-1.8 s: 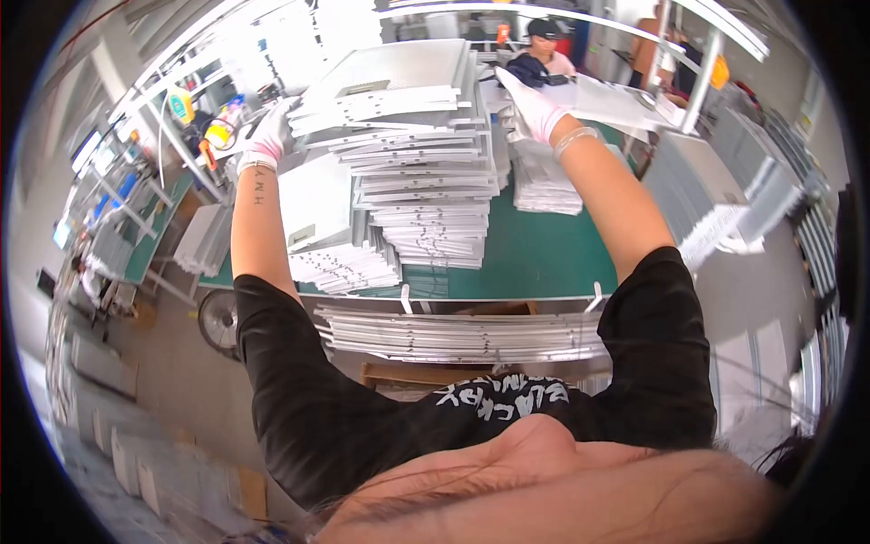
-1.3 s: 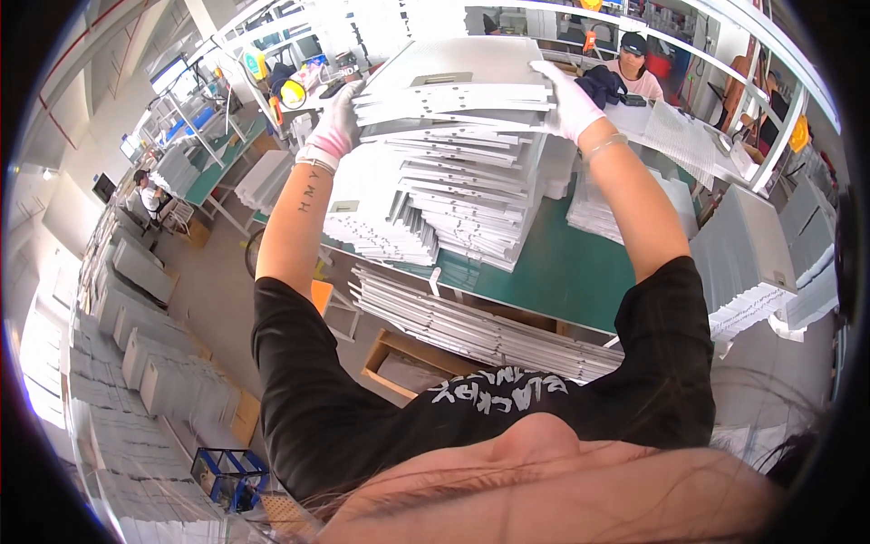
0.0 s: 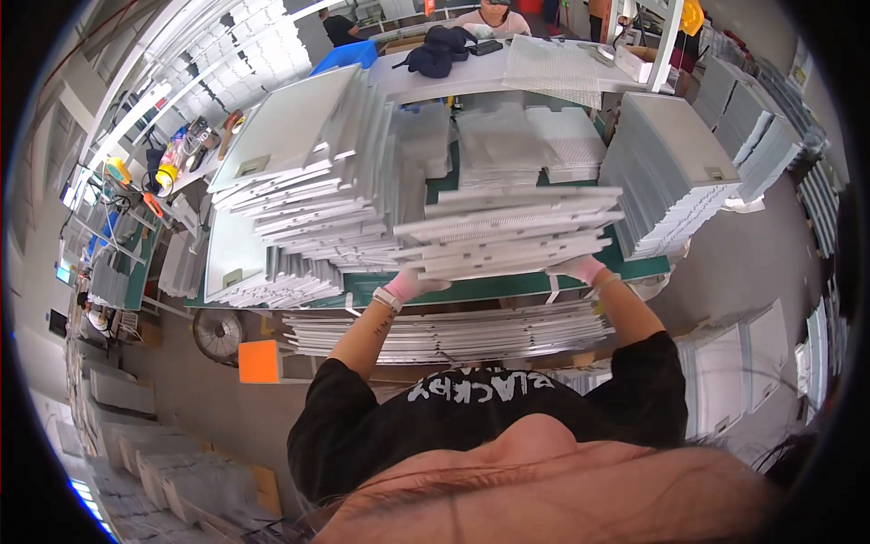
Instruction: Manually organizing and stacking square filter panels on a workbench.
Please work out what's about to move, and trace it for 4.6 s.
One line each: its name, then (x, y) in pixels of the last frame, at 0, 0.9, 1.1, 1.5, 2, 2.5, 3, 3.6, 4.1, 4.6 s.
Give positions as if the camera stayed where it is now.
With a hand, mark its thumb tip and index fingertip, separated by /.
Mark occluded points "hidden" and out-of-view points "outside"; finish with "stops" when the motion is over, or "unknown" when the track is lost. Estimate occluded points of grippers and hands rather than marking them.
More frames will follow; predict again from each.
bundle of square mesh filter panels: (508, 234) (480, 257) (480, 251) (486, 247) (487, 241) (491, 242) (490, 242) (491, 245) stops
left hand: (447, 290)/(445, 259) (442, 298)/(403, 243) (437, 288)/(401, 232) (444, 266)/(434, 229) (458, 263)/(440, 220) (462, 269)/(448, 223) (461, 266)/(448, 224) (459, 264)/(450, 218) (450, 258)/(451, 226) (447, 253)/(452, 226)
right hand: (544, 274)/(542, 251) (518, 269)/(522, 219) (522, 264)/(533, 213) (528, 266)/(546, 202) (520, 256)/(552, 200) (526, 264)/(518, 257) (529, 260)/(523, 256) (530, 271)/(523, 267) (526, 275)/(521, 249) (524, 278)/(522, 243)

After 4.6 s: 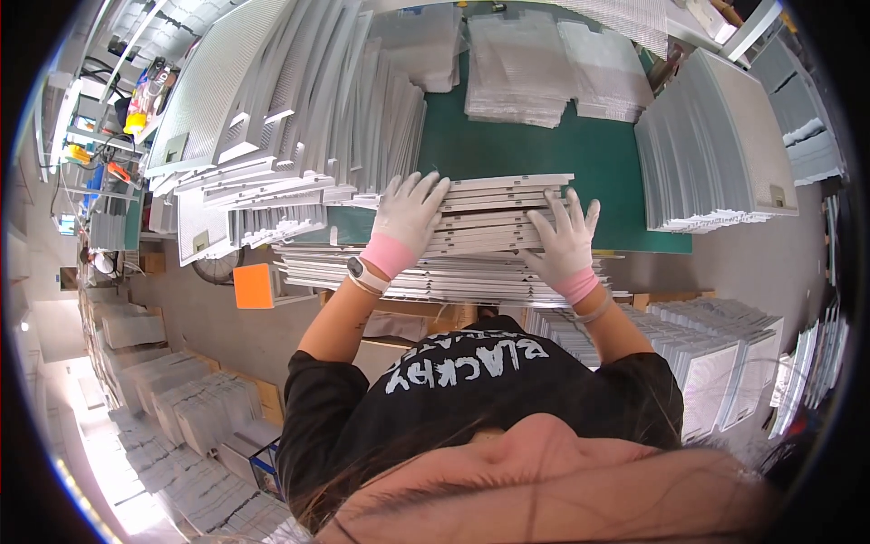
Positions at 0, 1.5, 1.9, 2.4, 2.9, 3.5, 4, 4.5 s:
bundle of square mesh filter panels: (492, 214) (482, 225) (485, 188) (498, 190) stops
left hand: (436, 212)/(445, 178) (426, 282)/(393, 199) (431, 221)/(409, 168) (443, 241)/(407, 165) (439, 230)/(440, 190) (453, 229)/(455, 201) (455, 235)/(461, 218) (446, 233)/(446, 205)
right hand: (528, 250)/(533, 211) (531, 246)/(547, 183) (548, 221)/(565, 153) (544, 217)/(564, 155) (540, 219)/(568, 157) (539, 222)/(570, 160) (540, 223)/(571, 160) (544, 220)/(541, 190)

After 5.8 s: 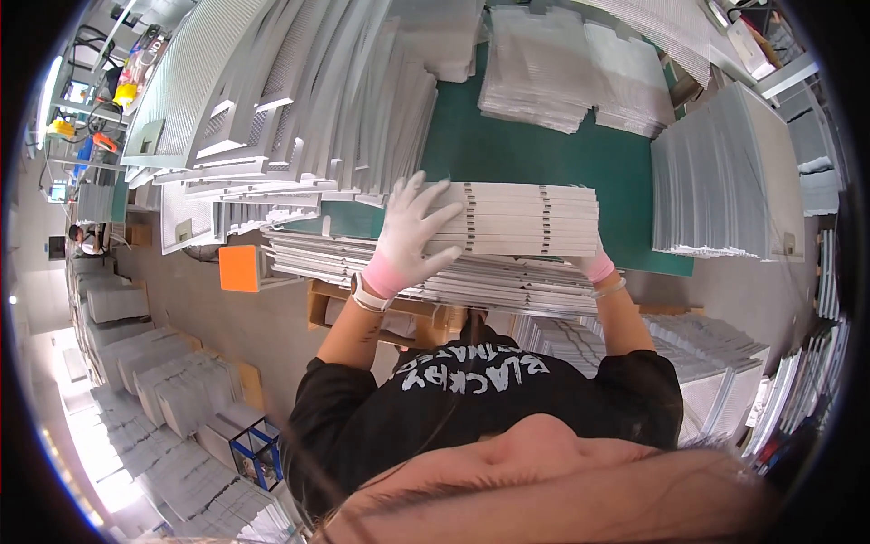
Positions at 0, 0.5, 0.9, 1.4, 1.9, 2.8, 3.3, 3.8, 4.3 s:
bundle of square mesh filter panels: (504, 219) (505, 226) (503, 226) (502, 225) (499, 216) (614, 190) (613, 195) (617, 192) (622, 192)
left hand: (455, 251)/(456, 205) (457, 253)/(460, 216) (457, 253)/(458, 225) (454, 254)/(457, 237) (437, 247)/(439, 219) (567, 198)/(563, 188) (571, 200)/(564, 190) (577, 199)/(569, 191) (577, 200)/(552, 174)

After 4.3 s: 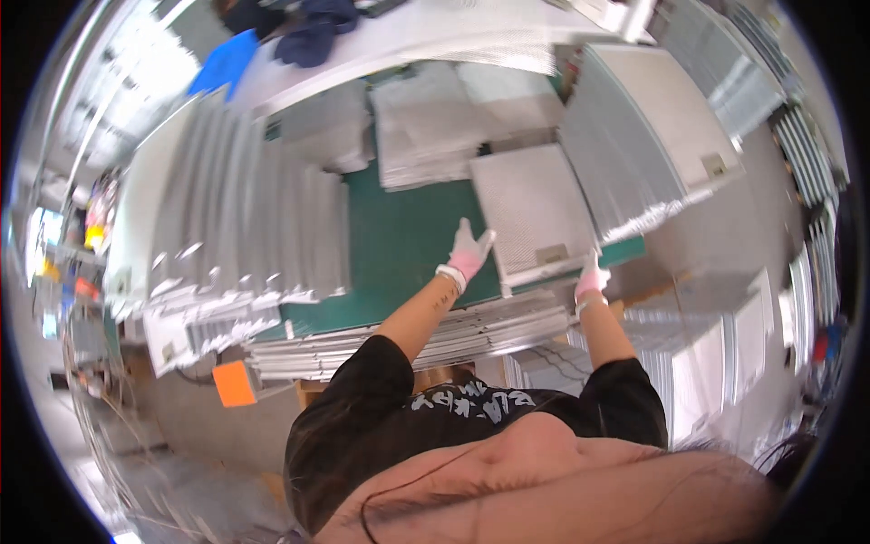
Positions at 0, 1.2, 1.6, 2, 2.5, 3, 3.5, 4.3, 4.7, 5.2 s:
bundle of square mesh filter panels: (152, 204) (176, 182) (218, 202) (421, 273) (410, 277) (410, 284) (414, 288) (404, 280) (408, 289) (409, 288)
left hand: (493, 236)/(465, 221) (118, 258)/(123, 241) (222, 369)/(198, 334) (375, 337)/(358, 311) (360, 328)/(318, 287) (355, 324)/(355, 306) (360, 329)/(364, 318) (354, 323)/(343, 295) (358, 324)/(346, 295) (364, 343)/(353, 306)
right hand: (594, 250)/(598, 260) (166, 150)/(177, 151) (329, 243)/(322, 156) (464, 281)/(461, 264) (451, 277)/(455, 232) (445, 279)/(452, 238) (447, 284)/(453, 242) (451, 284)/(466, 234) (457, 290)/(461, 250) (449, 285)/(458, 228)

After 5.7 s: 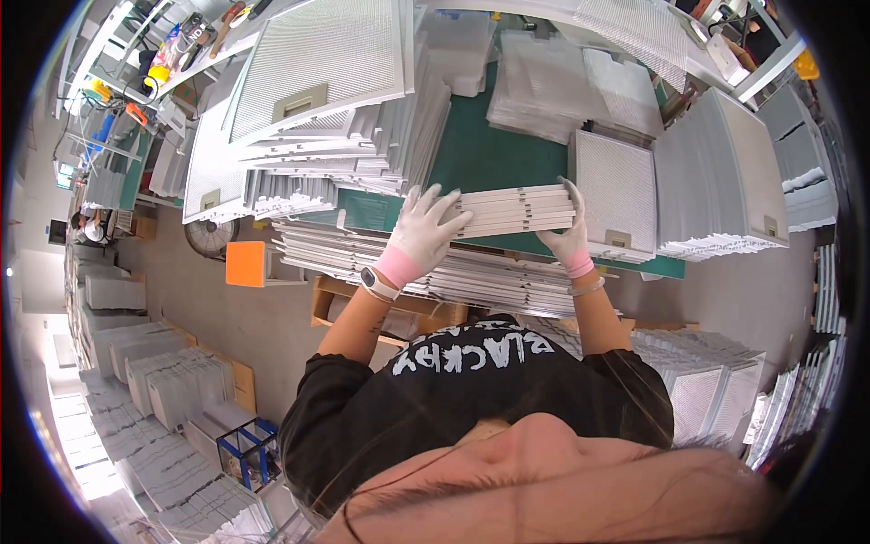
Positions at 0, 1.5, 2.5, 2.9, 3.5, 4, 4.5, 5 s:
bundle of square mesh filter panels: (500, 212) (468, 219) (462, 222) (484, 216) (494, 207) (495, 181) (495, 196) (594, 188)
single square mesh filter panel: (324, 63) (316, 54) (554, 7) (521, 142) (492, 193) hidden hidden hidden
left hand: (446, 236)/(469, 217) (438, 218)/(436, 173) (443, 222)/(440, 175) (437, 237)/(429, 184) (432, 239)/(413, 176) (439, 227)/(411, 171) (440, 242)/(444, 207) (498, 212)/(503, 203)
right hand: (537, 225)/(564, 180) (392, 29)/(407, 26) (630, 51)/(626, 32) (581, 159)/(580, 145) (533, 208)/(529, 186) (528, 223)/(540, 186) (537, 235)/(532, 209) (624, 218)/(619, 202)

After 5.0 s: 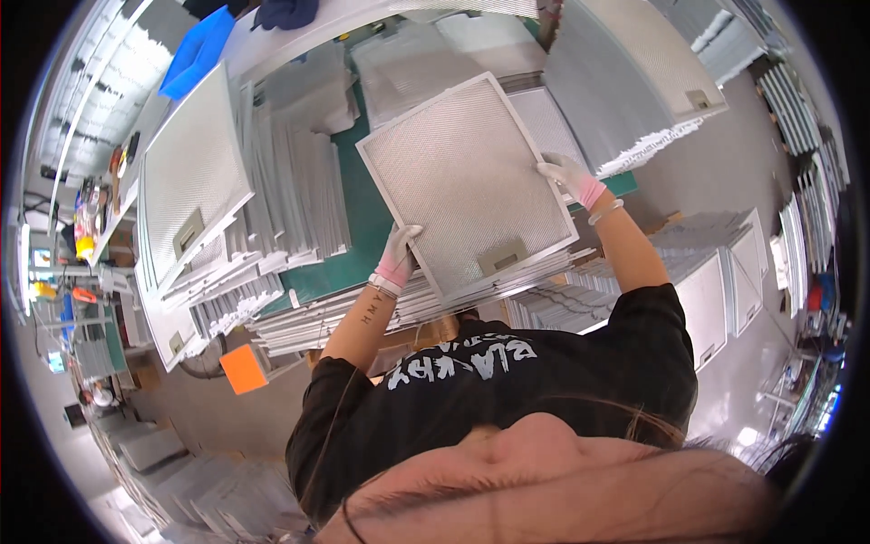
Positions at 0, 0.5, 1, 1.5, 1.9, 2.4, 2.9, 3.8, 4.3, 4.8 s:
bundle of square mesh filter panels: (465, 184) (531, 130) (553, 127) (540, 134) (523, 141) (523, 141) (523, 141) (523, 141) (523, 141) hidden
bundle of square mesh filter panels: (190, 177) (190, 177) (190, 177) (190, 177) (190, 177) (190, 177) (178, 193) (185, 182) (186, 188) (431, 216)
left hand: (416, 230)/(419, 217) (463, 156)/(471, 152) (494, 150)/(482, 144) (500, 175)/(491, 151) (499, 145)/(469, 145) (141, 261)/(129, 249) (146, 258)/(139, 240) (159, 256)/(163, 250) (201, 312)/(192, 290) (394, 342)/(324, 301)
right hand: (538, 173)/(530, 157) (586, 173)/(581, 175) (593, 167)/(592, 174) (584, 171)/(591, 170) (593, 168)/(613, 158) (271, 147)/(266, 125) (209, 161)/(213, 165) (212, 153)/(212, 157) (293, 173)/(275, 106) (520, 268)/(498, 233)

